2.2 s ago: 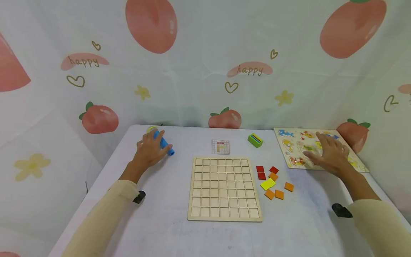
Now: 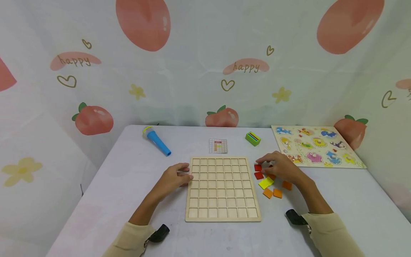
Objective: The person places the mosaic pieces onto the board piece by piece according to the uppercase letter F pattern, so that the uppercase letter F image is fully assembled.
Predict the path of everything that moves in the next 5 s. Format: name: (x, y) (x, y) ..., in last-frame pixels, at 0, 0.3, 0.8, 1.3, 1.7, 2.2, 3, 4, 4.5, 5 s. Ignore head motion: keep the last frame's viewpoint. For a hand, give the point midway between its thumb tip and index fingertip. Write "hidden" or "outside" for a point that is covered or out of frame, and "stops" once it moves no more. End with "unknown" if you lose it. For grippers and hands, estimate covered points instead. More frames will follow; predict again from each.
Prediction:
red square tile: (258, 168) (258, 168) (260, 167) (255, 165) (245, 164) (235, 165) (223, 167) (214, 168) stops
right hand: (258, 168) (257, 168) (258, 168) (253, 165) (243, 165) (233, 166) (221, 168) (212, 169) stops

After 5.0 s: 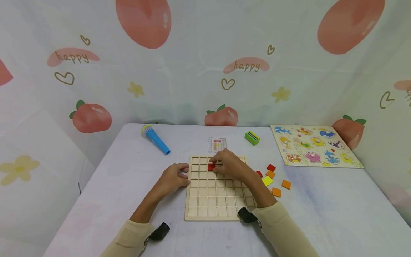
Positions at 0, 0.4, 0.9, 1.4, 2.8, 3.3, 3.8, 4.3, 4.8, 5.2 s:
red square tile: (259, 173) (259, 173) hidden hidden (257, 174) (258, 173) (259, 173) (257, 171) (250, 170) (244, 168)
right hand: (209, 168) (209, 167) (214, 167) (229, 168) (253, 173) (255, 174) (257, 175) (255, 173) (249, 171) (242, 170)

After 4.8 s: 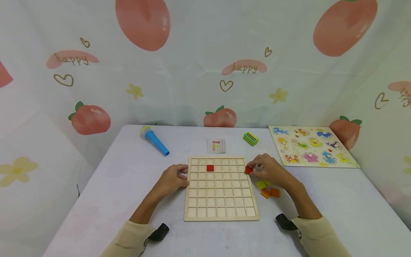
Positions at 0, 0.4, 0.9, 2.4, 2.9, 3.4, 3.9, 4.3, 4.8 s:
red square tile: (249, 170) (243, 169) (234, 168) (218, 167) stops
right hand: (248, 171) (241, 170) (231, 170) (216, 168) (216, 169) (222, 168) (238, 168) (252, 168) (263, 166)

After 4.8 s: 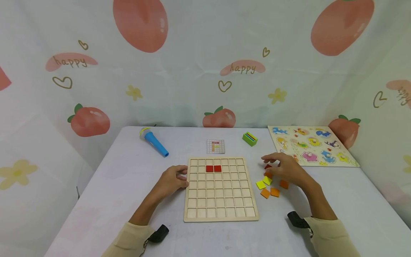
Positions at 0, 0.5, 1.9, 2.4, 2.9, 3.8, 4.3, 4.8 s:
red square tile: (268, 167) (268, 167) (268, 167) (263, 167) (254, 167) (238, 166) (231, 167) (227, 167)
right hand: (262, 166) (268, 166) (266, 169) (261, 168) (252, 169) (235, 167) (229, 167) (225, 168)

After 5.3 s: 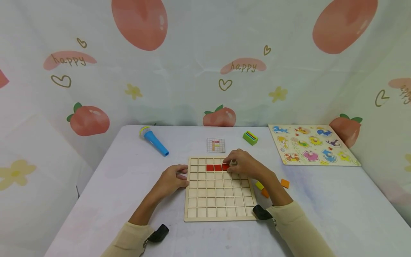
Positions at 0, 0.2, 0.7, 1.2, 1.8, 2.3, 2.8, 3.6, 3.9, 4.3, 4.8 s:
right hand: (223, 168) (223, 167) (225, 166) (235, 167) (252, 171) (267, 174) (277, 181) (284, 186) stops

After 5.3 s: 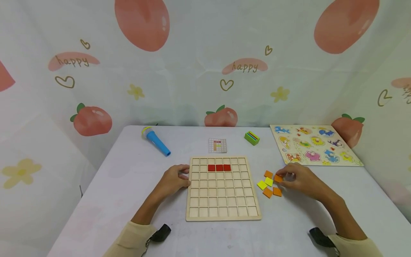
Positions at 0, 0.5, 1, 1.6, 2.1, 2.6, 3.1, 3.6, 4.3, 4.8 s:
orange square tile: (278, 178) (265, 174) (251, 172) (238, 171) (231, 171) (223, 171) (216, 173) (212, 174) stops
right hand: (277, 181) (264, 177) (249, 174) (235, 174) (228, 173) (220, 174) (214, 175) (209, 177) (210, 177) (215, 175)

